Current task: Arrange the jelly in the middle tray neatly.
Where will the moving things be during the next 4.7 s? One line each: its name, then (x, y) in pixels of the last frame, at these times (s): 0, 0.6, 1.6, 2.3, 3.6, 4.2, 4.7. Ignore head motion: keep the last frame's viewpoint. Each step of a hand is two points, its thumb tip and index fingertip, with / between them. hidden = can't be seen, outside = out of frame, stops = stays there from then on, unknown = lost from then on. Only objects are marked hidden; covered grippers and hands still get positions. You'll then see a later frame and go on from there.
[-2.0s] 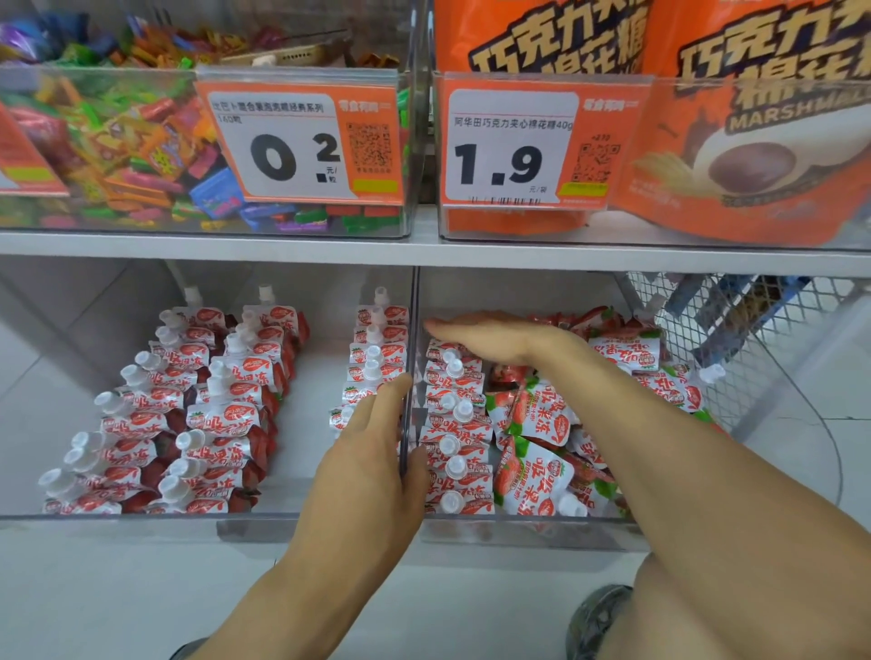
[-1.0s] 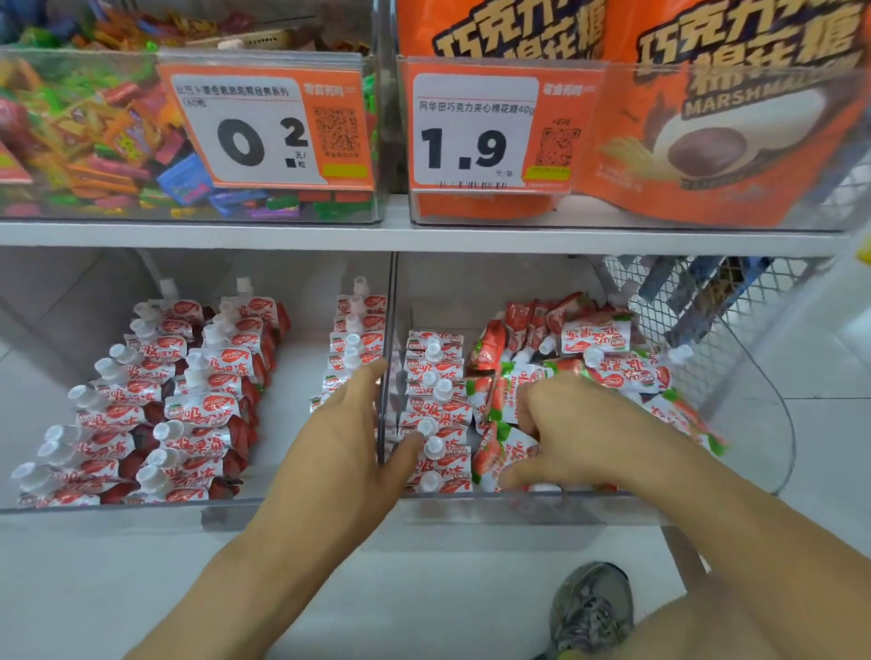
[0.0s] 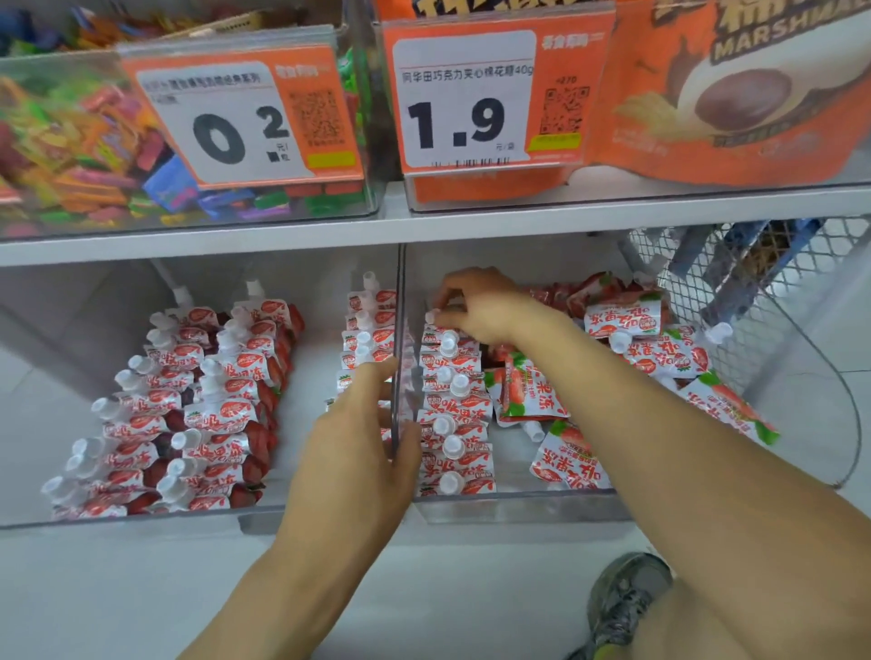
red and white jelly pouch: (533, 388) (533, 388) (559, 348) (506, 271) (451, 296) stops
left hand: (422, 419)/(426, 374) (425, 415)/(417, 373) (470, 338)/(464, 318) (484, 369)/(473, 320) (415, 388)/(404, 412) (418, 406)/(421, 388) (418, 405)/(416, 400)
right hand: (430, 316)/(439, 308) (472, 323)/(458, 310) (565, 398)/(541, 312) (515, 276)/(509, 242) (470, 313)/(467, 279) (443, 432)/(450, 408) (430, 445)/(461, 434)

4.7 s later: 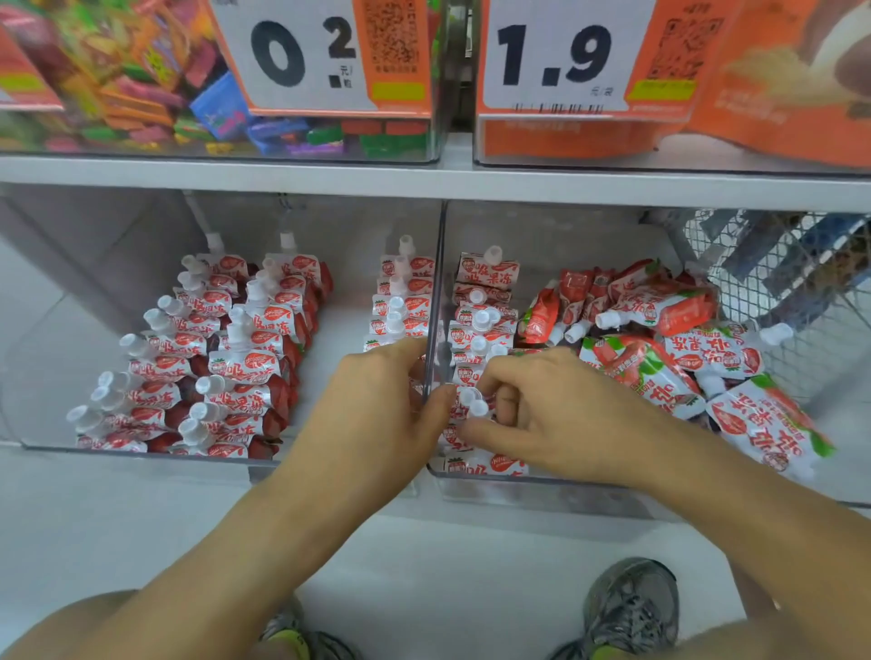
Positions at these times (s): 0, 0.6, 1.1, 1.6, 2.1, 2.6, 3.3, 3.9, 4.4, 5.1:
red and white jelly pouch: (487, 271) (487, 271) (487, 271) (487, 271) (478, 270) (491, 281) (479, 285) (483, 280) (470, 282) (501, 276)
red and white jelly pouch: (549, 384) (549, 384) (549, 384) (549, 384) (549, 384) (549, 384) (549, 384) (549, 384) (549, 384) (533, 372)
left hand: (452, 379)/(451, 374) (455, 378)/(454, 364) (455, 377)/(441, 381) (457, 375)/(447, 374) (453, 376)/(443, 373) (455, 375)/(442, 375) (457, 375)/(448, 371) (456, 375)/(451, 362) (455, 371)/(450, 358) (503, 337)/(502, 308)
right hand: (460, 422)/(492, 415) (451, 342)/(464, 292) (471, 307)/(480, 317) (483, 307)/(484, 291) (497, 295)/(494, 274) (500, 246)/(482, 246) (482, 285)/(479, 272) (498, 300)/(495, 297) (479, 270)/(493, 292) (563, 402)/(547, 388)

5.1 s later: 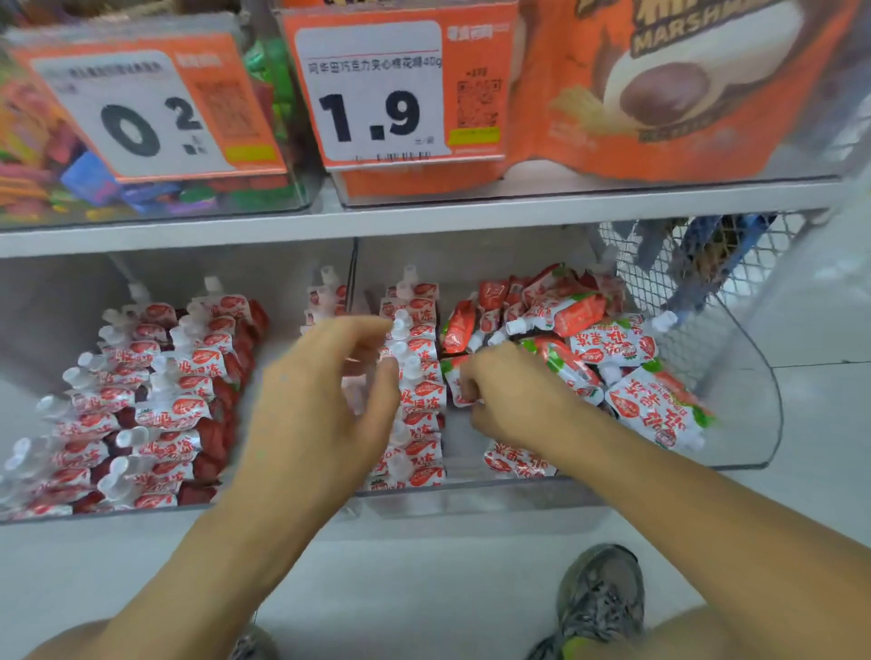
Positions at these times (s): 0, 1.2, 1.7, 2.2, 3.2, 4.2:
red and white jelly pouch: (460, 381) (418, 390) (462, 428) (450, 418) (359, 387) (461, 384)
red and white jelly pouch: (561, 367) (540, 396) (527, 351) (484, 445) (403, 404) (500, 403)
red and white jelly pouch: (519, 459) (519, 459) (519, 459) (519, 459) (535, 437) (509, 470)
left hand: (394, 358)/(395, 330) (433, 368)/(418, 344) (481, 429)/(480, 406) (486, 432)/(482, 366) (406, 386)/(395, 342) (491, 386)/(494, 351)
right hand: (488, 407)/(473, 394) (537, 441)/(509, 367) (520, 330)/(513, 322) (491, 367)/(473, 395) (539, 444)/(515, 417) (546, 474)/(514, 460)

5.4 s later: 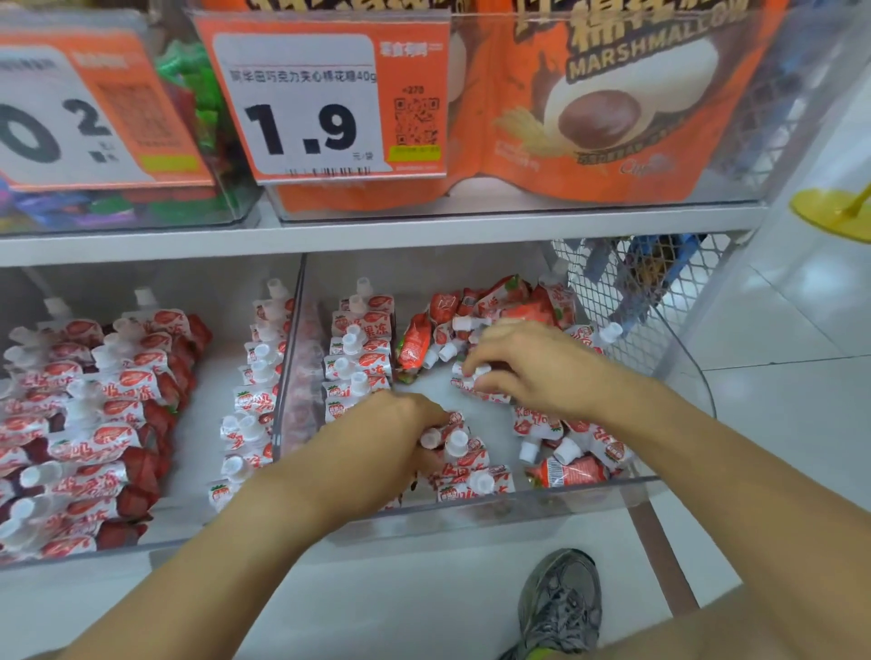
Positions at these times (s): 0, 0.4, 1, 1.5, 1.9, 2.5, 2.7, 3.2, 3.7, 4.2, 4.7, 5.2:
red and white jelly pouch: (433, 446) (458, 425) stops
red and white jelly pouch: (482, 381) (455, 386) (430, 400) (450, 397) stops
red and white jelly pouch: (415, 343) (415, 343) (415, 343) (414, 348) (425, 373) (426, 356) (431, 359) (446, 365) (444, 371) (453, 367) (452, 360) (430, 370)
red and white jelly pouch: hidden hidden hidden hidden hidden hidden hidden hidden (426, 336) (432, 346) (445, 336) (431, 346)
left hand: (433, 452)/(423, 450) (447, 421)/(444, 376) (309, 403)/(301, 323) (305, 398)/(303, 330) (314, 383)/(306, 328) (467, 424)/(456, 375) (472, 430)/(461, 385) (471, 379)/(464, 333) (458, 391)/(457, 368) (471, 397)/(457, 379) (467, 368)/(438, 326) (428, 339)/(423, 336)
right hand: (472, 379)/(462, 370) (436, 391)/(431, 366) (429, 400)/(414, 389) (416, 362)/(397, 323) (399, 384)/(423, 373) (476, 385)/(439, 367) (484, 390)/(442, 367) (470, 367)/(457, 349) (430, 356)/(432, 332) (450, 361)/(429, 327) (455, 337)/(437, 321) (472, 360)/(460, 341)

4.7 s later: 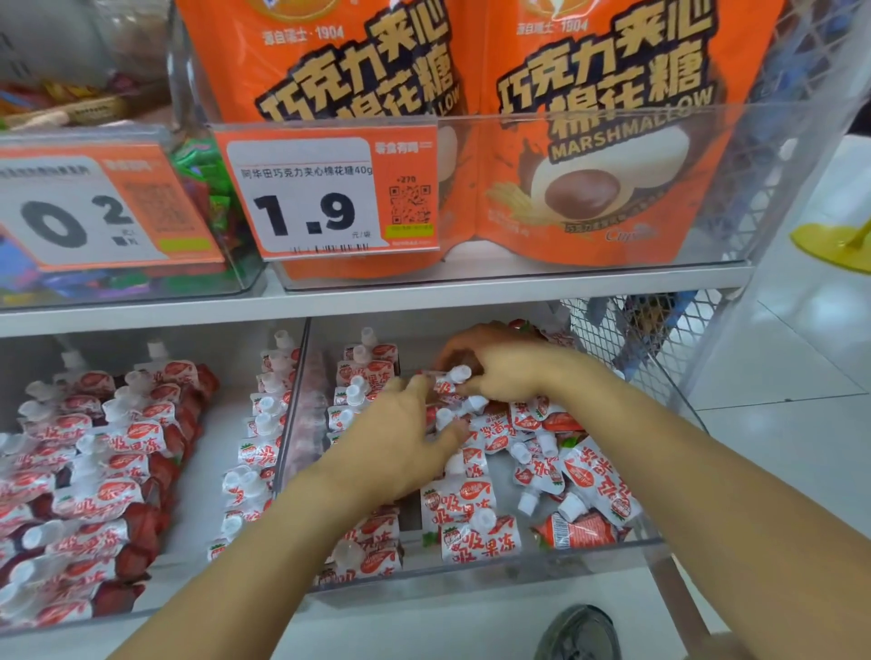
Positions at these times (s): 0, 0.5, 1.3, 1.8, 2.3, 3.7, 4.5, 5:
red and white jelly pouch: (452, 414) (429, 426) (429, 426) hidden hidden hidden hidden hidden
red and white jelly pouch: (446, 384) (433, 395) (436, 414) (454, 414) (455, 421) hidden hidden hidden
red and white jelly pouch: hidden hidden (526, 403) (528, 402) (435, 351) (443, 395) stops
red and white jelly pouch: hidden hidden hidden hidden hidden (460, 319) (445, 368) (440, 367)
left hand: (468, 420)/(440, 375) (430, 388)/(425, 385) (468, 378)/(436, 406) (487, 453)/(463, 394) (481, 447)/(468, 399) (468, 415)/(451, 362) (468, 415)/(447, 344) (465, 415)/(445, 348)
right hand: (456, 385)/(439, 369) (473, 409)/(461, 389) (499, 366)/(494, 354) (503, 388)/(513, 380) (445, 330)/(438, 326) (457, 333)/(475, 299) (493, 370)/(470, 338) (487, 362)/(490, 346)

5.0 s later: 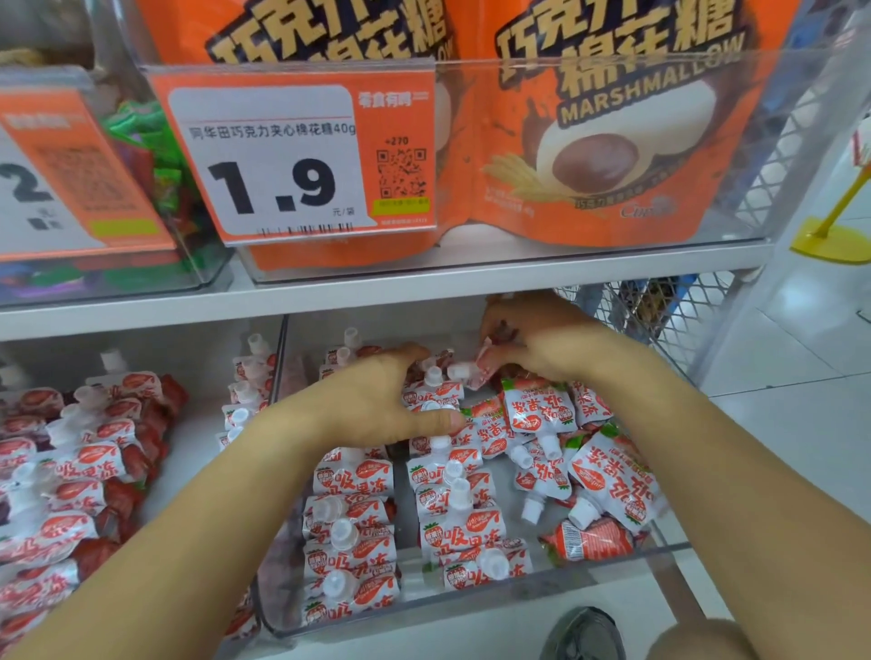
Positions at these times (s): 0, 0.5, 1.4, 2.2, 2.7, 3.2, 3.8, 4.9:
red and white jelly pouch: (487, 365) (442, 327) (435, 336) (435, 336) (435, 336) (430, 336) (436, 344) (423, 353)
left hand: (465, 419)/(438, 347) (471, 420)/(448, 354) (482, 443)/(451, 364) (459, 408)/(440, 364) (469, 407)/(436, 370) (460, 409)/(451, 368) (451, 398)/(442, 380) (465, 405)/(449, 396)
right hand: (482, 361)/(485, 343) (450, 320)/(453, 311) (445, 432)/(456, 376) (445, 392)/(441, 372) (443, 380)/(443, 358) (451, 342)/(439, 319) (437, 349)/(442, 326) (473, 428)/(450, 413)

